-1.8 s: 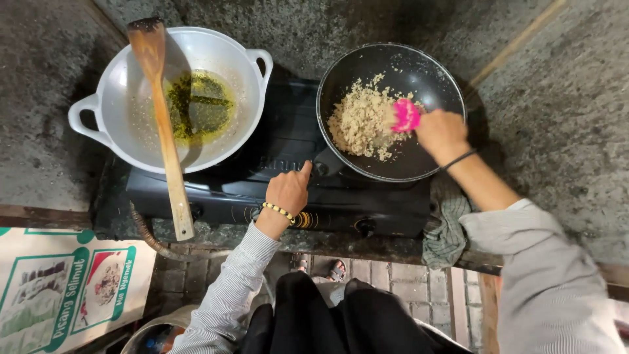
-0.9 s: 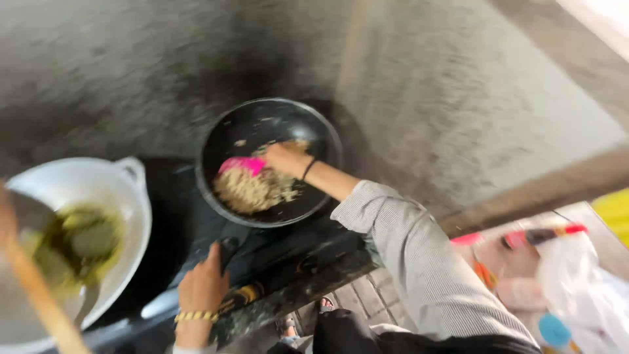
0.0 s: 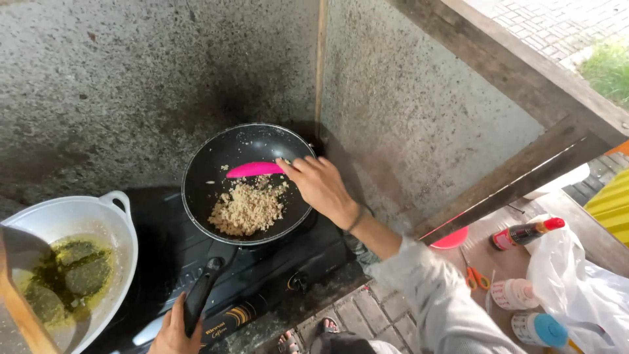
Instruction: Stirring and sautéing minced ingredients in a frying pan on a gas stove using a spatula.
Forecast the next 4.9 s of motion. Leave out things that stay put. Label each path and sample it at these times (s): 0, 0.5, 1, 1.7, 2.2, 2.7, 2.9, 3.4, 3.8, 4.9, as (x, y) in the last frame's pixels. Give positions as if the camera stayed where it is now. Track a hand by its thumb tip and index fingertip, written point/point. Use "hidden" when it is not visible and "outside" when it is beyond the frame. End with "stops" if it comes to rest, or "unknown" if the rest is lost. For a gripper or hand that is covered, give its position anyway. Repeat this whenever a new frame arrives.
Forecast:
pink plastic spatula: (258, 169) (289, 177) (284, 181) (287, 198) (283, 176) (287, 196) (288, 193) (269, 229) (250, 225) (275, 177)
black frying pan: (252, 184) (251, 183) (252, 186) (250, 184) (252, 197) (243, 202) (243, 202) (243, 202) (241, 195) (243, 194)
left hand: (204, 322)/(184, 292) (204, 317)/(184, 286) (207, 317)/(193, 294) (212, 313)/(197, 288) (206, 310)/(189, 278) (324, 289)/(312, 308) (317, 284)/(311, 301) (306, 294)/(297, 293) (225, 320)/(195, 290) (214, 324)/(200, 293)
right hand: (297, 173)/(278, 160) (319, 196)/(313, 173) (322, 213)/(308, 184) (312, 195)/(316, 193) (306, 190)/(294, 176) (317, 221)/(307, 205) (320, 221)/(311, 205) (295, 228)/(296, 224) (275, 215)/(286, 212) (298, 180)/(302, 176)

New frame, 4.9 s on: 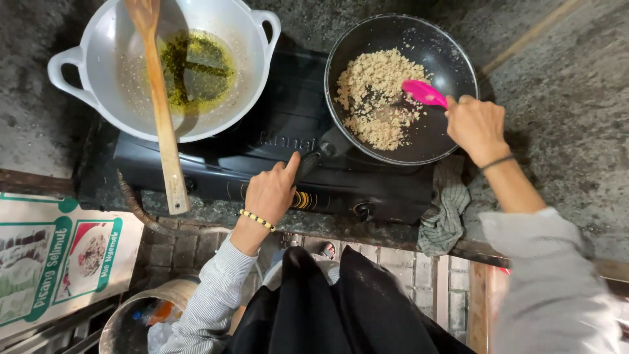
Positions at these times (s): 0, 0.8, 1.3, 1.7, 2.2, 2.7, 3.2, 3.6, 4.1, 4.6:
pink plastic spatula: (426, 94) (418, 91) (390, 121) (389, 134) (432, 101) (404, 133) (424, 104) (433, 108) (386, 132) (419, 103)
right hand: (449, 113)/(454, 111) (437, 114)/(450, 117) (412, 141)/(426, 148) (412, 152)/(430, 155) (448, 108)/(466, 120) (426, 146)/(443, 154) (442, 116)/(459, 129) (447, 120)/(461, 129) (402, 151)/(417, 163) (435, 109)/(450, 125)

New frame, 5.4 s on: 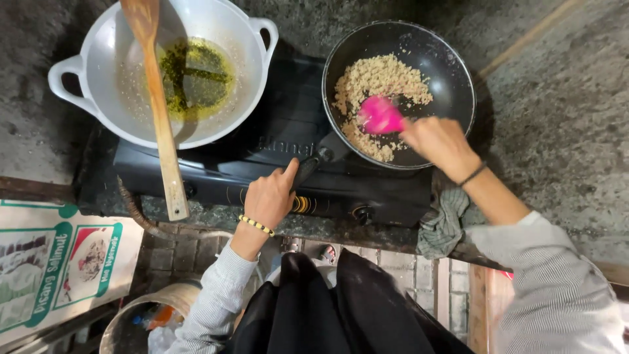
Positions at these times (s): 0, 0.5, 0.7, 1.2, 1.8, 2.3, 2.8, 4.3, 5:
pink plastic spatula: (383, 116) (402, 69) (380, 82) (388, 97) (380, 113) (400, 87) (400, 86) (384, 141) (426, 141)
right hand: (403, 136)/(418, 142) (420, 89)/(421, 86) (414, 88)/(417, 87) (419, 103)/(426, 105) (402, 116)/(411, 126) (426, 92)/(428, 98) (415, 103)/(417, 106) (407, 142)/(419, 145) (456, 129)/(462, 133)

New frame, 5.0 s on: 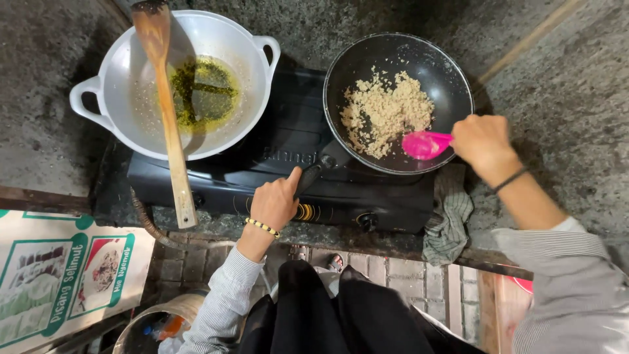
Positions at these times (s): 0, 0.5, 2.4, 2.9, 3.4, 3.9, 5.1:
pink plastic spatula: (428, 145) (385, 121) (444, 201) (447, 214) (466, 227) (397, 216) (373, 210)
right hand: (457, 132)/(463, 136) (415, 126)/(406, 120) (439, 241)/(443, 218) (446, 262)/(447, 245) (477, 276)/(475, 257) (422, 266)/(427, 252) (376, 219)/(372, 213)

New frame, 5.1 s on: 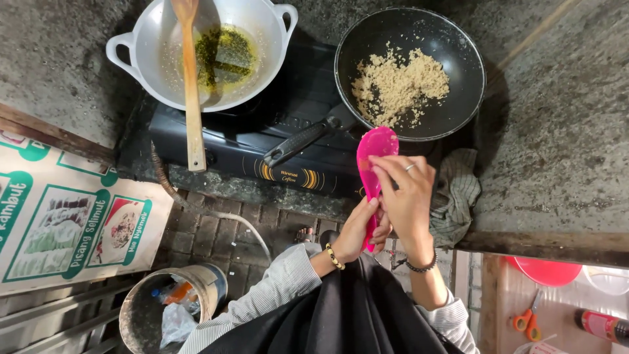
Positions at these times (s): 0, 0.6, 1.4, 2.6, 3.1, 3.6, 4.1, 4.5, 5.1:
pink plastic spatula: (374, 169) (377, 173) (381, 175) (364, 177) (402, 180) (453, 77) (418, 85) (413, 76) (402, 91)
left hand: (375, 198)/(389, 202) (377, 201)/(390, 212) (378, 209)/(391, 211) (369, 209)/(379, 222) (398, 207)/(413, 201) (333, 198)/(339, 172) (298, 171)/(301, 134) (292, 173)/(299, 134) (293, 176)/(301, 136)
right hand: (374, 167)/(370, 160) (385, 172)/(386, 168) (370, 178)/(370, 176) (465, 237)/(447, 235) (391, 240)/(400, 212) (479, 97)/(477, 93) (434, 93)/(430, 99) (430, 89)/(424, 94) (426, 91)/(421, 96)

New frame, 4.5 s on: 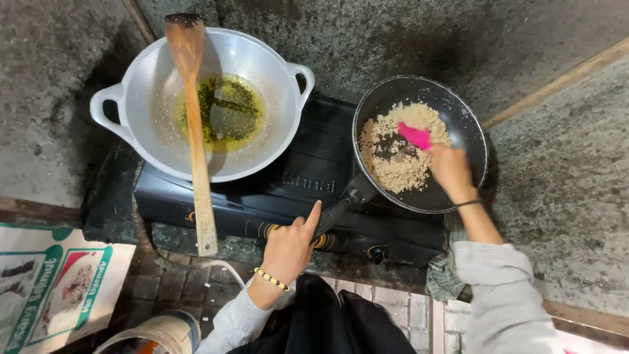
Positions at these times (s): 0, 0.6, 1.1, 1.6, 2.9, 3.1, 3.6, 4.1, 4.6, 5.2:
pink plastic spatula: (417, 138) (410, 155) (410, 129) (390, 158) (397, 160) (425, 145) (404, 174) (439, 169) (432, 171) (419, 161)
right hand: (434, 152)/(427, 155) (436, 159)/(428, 161) (430, 152)/(430, 151) (419, 159)/(410, 164) (427, 168)/(421, 171) (439, 159)/(432, 162) (433, 176)/(426, 179) (461, 176)/(453, 178) (451, 178)/(451, 176) (441, 170)/(441, 172)

